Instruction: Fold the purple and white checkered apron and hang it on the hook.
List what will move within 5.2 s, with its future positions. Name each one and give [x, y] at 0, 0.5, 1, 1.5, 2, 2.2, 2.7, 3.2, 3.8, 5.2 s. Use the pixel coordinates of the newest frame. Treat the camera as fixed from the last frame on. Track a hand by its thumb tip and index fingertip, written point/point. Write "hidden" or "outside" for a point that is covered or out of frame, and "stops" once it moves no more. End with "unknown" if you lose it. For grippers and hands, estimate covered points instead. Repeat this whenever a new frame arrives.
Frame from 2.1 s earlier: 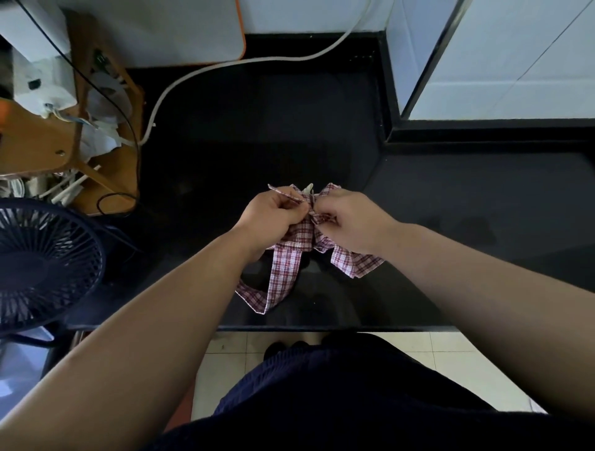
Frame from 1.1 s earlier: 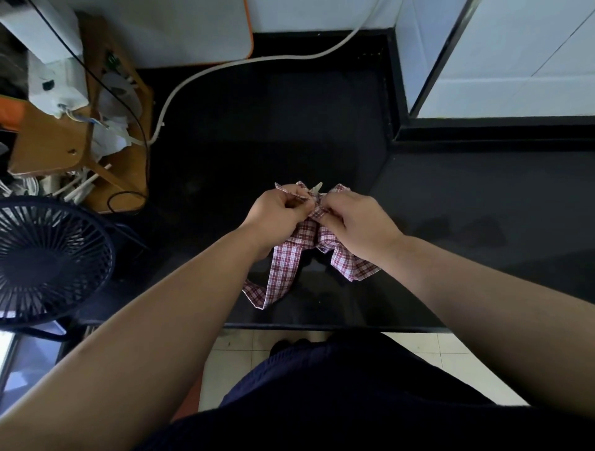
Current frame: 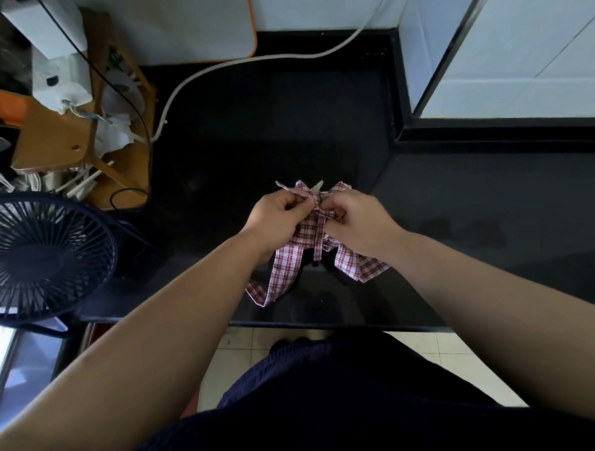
pink plaid apron: [314, 231] [314, 228] [317, 226] [313, 230] [316, 233] [318, 233] [320, 232] [328, 231] [313, 230] [292, 230]
left hand: [312, 199]/[318, 203] [308, 200]/[312, 198] [292, 203]/[296, 205] [315, 192]/[318, 200] [314, 212]/[307, 197] [315, 209]/[306, 196] [307, 208]/[313, 202] [321, 207]/[316, 206] [292, 218]/[290, 224] [280, 262]/[283, 265]
right hand: [326, 218]/[317, 204] [318, 197]/[317, 209] [348, 190]/[361, 218] [320, 203]/[316, 207] [314, 194]/[321, 200] [315, 193]/[313, 202] [316, 208]/[310, 209] [323, 200]/[315, 207] [320, 203]/[334, 214] [313, 252]/[313, 269]

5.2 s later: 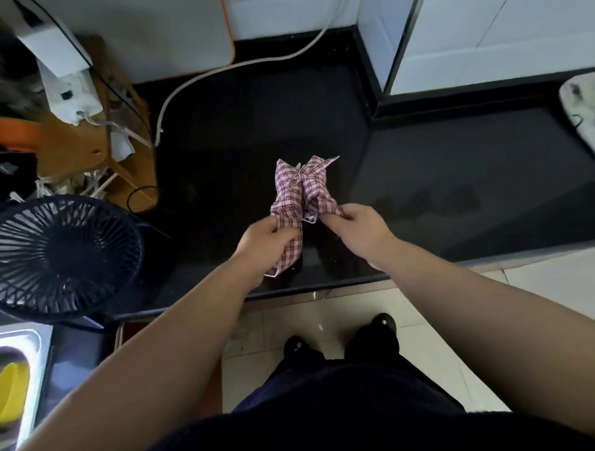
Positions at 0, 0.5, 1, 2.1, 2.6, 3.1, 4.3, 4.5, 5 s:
pink plaid apron: [302, 197] [392, 197] outside outside hidden hidden hidden hidden hidden
left hand: [296, 227]/[298, 231] [406, 93]/[444, 129] outside unknown
right hand: [324, 213]/[326, 226] [416, 100]/[391, 118] outside unknown

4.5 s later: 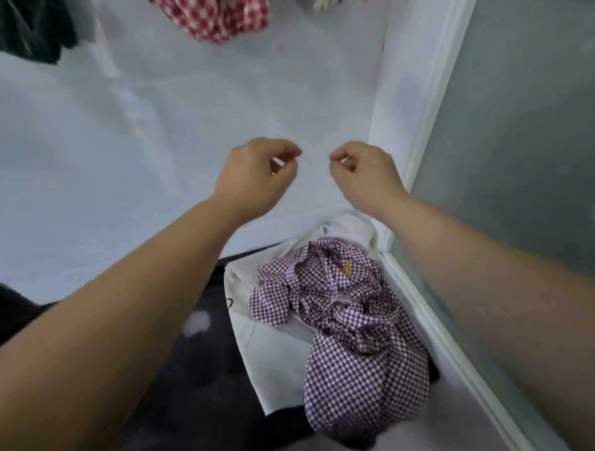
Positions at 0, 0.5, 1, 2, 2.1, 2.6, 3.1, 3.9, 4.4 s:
purple and white checkered apron: [349, 330] [338, 336] [296, 352] outside outside outside outside outside outside
left hand: [292, 162]/[299, 153] [322, 339]/[309, 289] [176, 261]/[185, 264] outside outside outside outside outside outside
right hand: [332, 163]/[325, 161] [342, 289]/[339, 295] [231, 262]/[246, 230] outside outside outside outside/[9, 353] outside outside

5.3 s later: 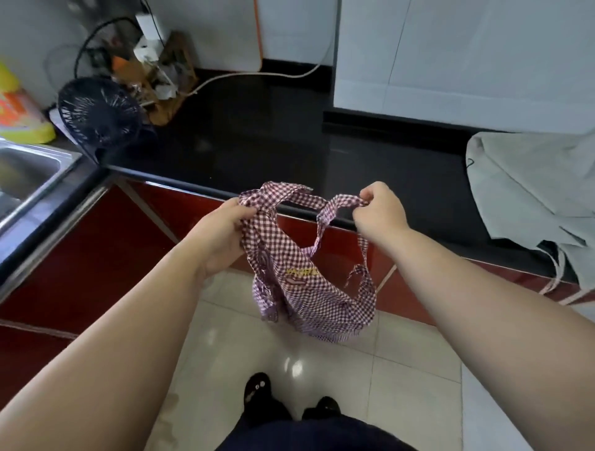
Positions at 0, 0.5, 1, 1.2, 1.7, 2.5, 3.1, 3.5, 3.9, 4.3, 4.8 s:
purple and white checkered apron: [302, 293] [282, 293] [299, 275] [291, 265] [256, 254] [247, 265] [250, 267] [251, 266] [241, 267] [235, 270] [238, 273]
left hand: [258, 212]/[268, 203] [254, 242]/[258, 220] [211, 195]/[215, 187] [199, 176]/[202, 167] [216, 181]/[224, 181] [205, 196]/[213, 210] [198, 186]/[201, 193] [149, 186]/[149, 183] [179, 188]/[187, 201] [179, 229]/[175, 231] [185, 206]/[188, 213]
right hand: [357, 205]/[358, 191] [293, 190]/[292, 200] [366, 207]/[366, 203] [363, 179]/[357, 186] [335, 160]/[329, 153] [323, 160]/[323, 144] [319, 159]/[316, 151] [335, 180]/[334, 153] [298, 175]/[294, 180] [290, 160]/[287, 166] [281, 164]/[278, 173]

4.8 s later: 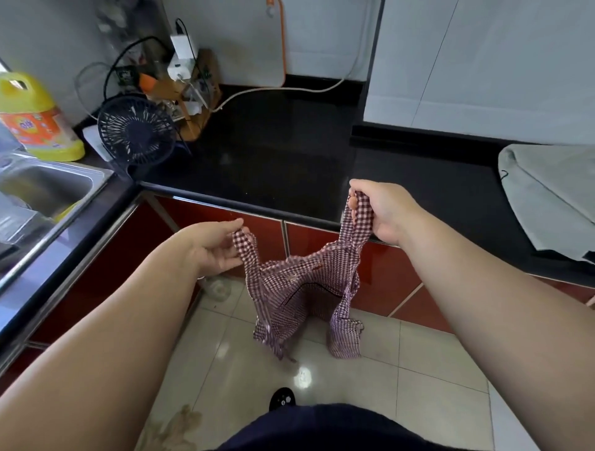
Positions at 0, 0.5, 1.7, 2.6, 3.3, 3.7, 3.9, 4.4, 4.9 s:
purple and white checkered apron: [305, 293] [303, 287] [335, 244] [293, 155] [287, 143] [290, 170] [289, 166] [279, 154] [280, 153]
left hand: [246, 226]/[249, 233] [253, 191]/[257, 191] [320, 120]/[323, 89] [291, 71]/[294, 70] [288, 73]/[284, 78] [268, 161]/[272, 151] [269, 156]/[257, 149] [253, 116]/[247, 123] [256, 144]/[248, 135]
right hand: [346, 184]/[345, 193] [343, 174]/[338, 183] [322, 149]/[321, 101] [282, 57]/[322, 48] [299, 68]/[316, 82] [314, 165]/[322, 165] [323, 146]/[323, 154] [326, 133]/[324, 139] [296, 141]/[308, 145]

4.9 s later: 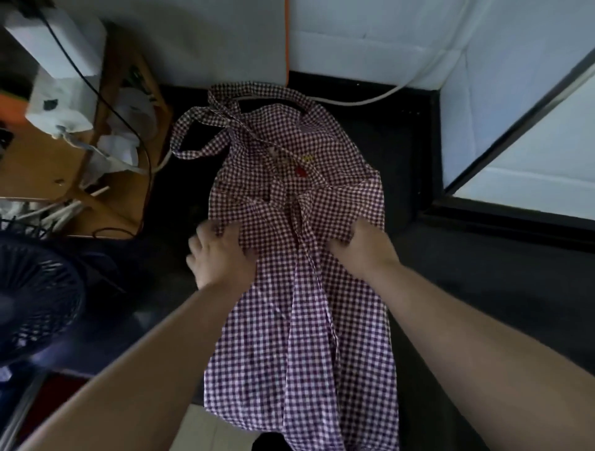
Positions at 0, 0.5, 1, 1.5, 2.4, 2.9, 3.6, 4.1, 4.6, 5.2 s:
purple and white checkered apron: [299, 260] [301, 267] [301, 267] [297, 277] [346, 325] [303, 327] [291, 316] [291, 278] [300, 274] [308, 356]
left hand: [252, 246]/[235, 220] [225, 320]/[205, 313] [224, 292]/[212, 282] [283, 368]/[266, 311] [316, 405]/[293, 365] [180, 389]/[173, 379] [162, 338]/[152, 335] [245, 290]/[220, 260] [239, 256]/[184, 213] [297, 391]/[310, 353]
right hand: [329, 240]/[346, 236] [360, 309]/[376, 305] [390, 289]/[396, 274] [350, 338]/[347, 342] [511, 370]/[518, 353] [381, 379]/[383, 356] [327, 337]/[342, 283] [346, 282]/[353, 255] [298, 254]/[314, 221] [284, 262]/[276, 270]

